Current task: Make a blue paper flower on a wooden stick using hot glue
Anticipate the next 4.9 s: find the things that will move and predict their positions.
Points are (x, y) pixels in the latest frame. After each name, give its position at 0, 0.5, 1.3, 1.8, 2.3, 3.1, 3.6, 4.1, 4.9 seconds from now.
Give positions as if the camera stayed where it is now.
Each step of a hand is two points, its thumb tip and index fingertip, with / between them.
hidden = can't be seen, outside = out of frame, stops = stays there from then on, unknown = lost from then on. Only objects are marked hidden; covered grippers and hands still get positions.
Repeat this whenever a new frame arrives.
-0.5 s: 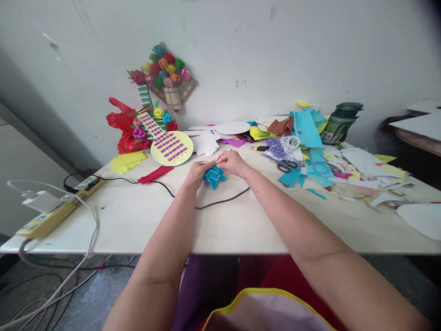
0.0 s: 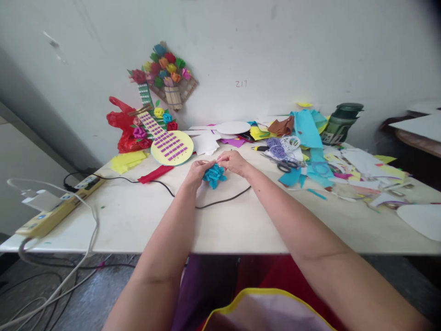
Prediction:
thin wooden stick: hidden (223, 162) (237, 165) (237, 165) hidden hidden hidden hidden (238, 165)
left hand: (218, 162)/(216, 168) (218, 163)/(214, 168) (217, 161)/(213, 168) (216, 162)/(212, 167) (213, 163)/(212, 166) (214, 164)/(212, 168) (209, 162)/(211, 163) (217, 166)/(214, 163) (217, 166)/(212, 163)

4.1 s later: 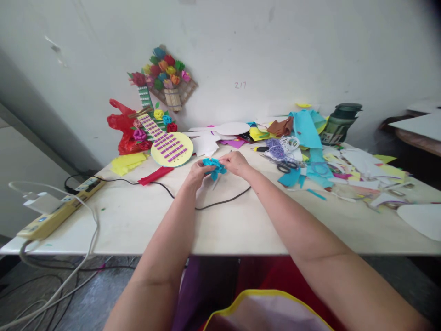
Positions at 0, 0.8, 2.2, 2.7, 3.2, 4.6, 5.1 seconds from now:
right hand: (220, 162)/(217, 164) (220, 162)/(218, 163) (221, 162)/(218, 162) (221, 162)/(218, 162) (222, 163)/(221, 167) (223, 165)/(224, 172) (221, 163)/(221, 166)

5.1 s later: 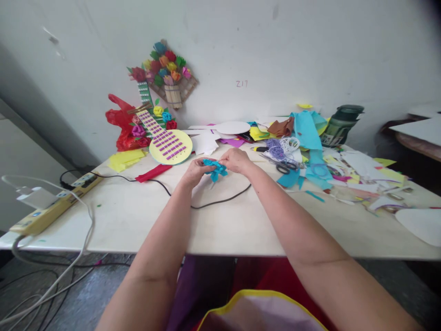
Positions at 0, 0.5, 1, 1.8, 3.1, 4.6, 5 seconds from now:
blue paper flower: (215, 168) (212, 170) (212, 168) (214, 166) (211, 163) (207, 161) (207, 162)
white hot glue gun: hidden hidden hidden hidden (234, 162) (243, 145) (239, 151)
left hand: (217, 168)/(216, 162) (213, 168)/(212, 164) (214, 167)/(212, 162) (216, 167)/(215, 160) (213, 163)/(209, 157) (209, 161)/(205, 155) (209, 162)/(206, 156)
right hand: (220, 162)/(220, 166) (222, 164)/(220, 167) (218, 160)/(218, 163) (219, 160)/(219, 158) (239, 150)/(239, 151) (236, 155)/(239, 156) (234, 159)/(237, 166)

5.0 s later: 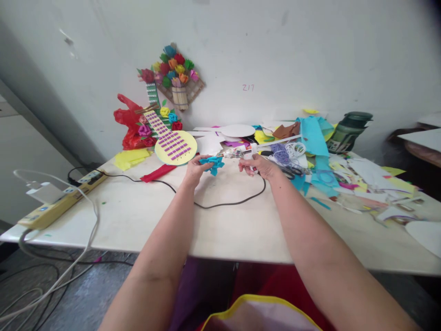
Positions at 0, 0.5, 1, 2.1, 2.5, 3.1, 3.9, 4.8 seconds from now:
white hot glue gun: (245, 154) (243, 154) (241, 153) (238, 153) (238, 153) (238, 152) (245, 147) (233, 143)
right hand: (240, 162)/(242, 169) (238, 163)/(242, 171) (235, 163)/(240, 170) (233, 164)/(240, 163) (233, 164)/(238, 162) (234, 163)/(238, 162) (237, 156)/(245, 161) (222, 155)/(227, 159)

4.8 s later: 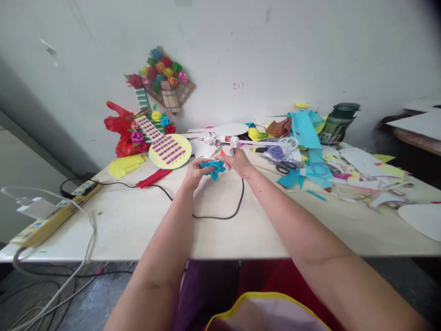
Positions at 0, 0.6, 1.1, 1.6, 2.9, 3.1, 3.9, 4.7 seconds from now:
blue paper flower: (214, 168) (213, 169) (210, 163) (210, 164) (208, 162) (212, 165) (215, 174) (215, 177)
white hot glue gun: (226, 143) (226, 144) (235, 145) (231, 159) hidden hidden hidden hidden
left hand: (215, 168)/(213, 163) (214, 168)/(210, 162) (208, 163)/(202, 158) (206, 163)/(201, 157) (205, 162)/(199, 154) (209, 166)/(204, 152) (211, 164)/(211, 159) (214, 169)/(214, 169)
right hand: (216, 156)/(221, 159) (216, 156)/(221, 160) (231, 153)/(234, 152) (237, 165)/(233, 157) (215, 164)/(217, 167) (220, 162)/(219, 164) (217, 165)/(216, 164) (216, 166)/(213, 162)

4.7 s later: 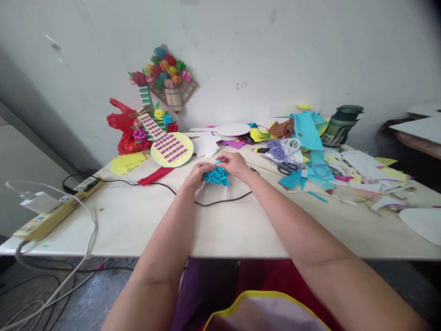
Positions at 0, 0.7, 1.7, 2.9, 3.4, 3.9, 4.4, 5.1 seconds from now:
thin wooden stick: (266, 169) hidden hidden (229, 160) (227, 161) (227, 162) (226, 163) (234, 164)
right hand: (217, 165)/(215, 161) (254, 161)/(252, 158) (255, 160)/(255, 159) (220, 165)/(218, 167) (220, 164)/(217, 165) unknown

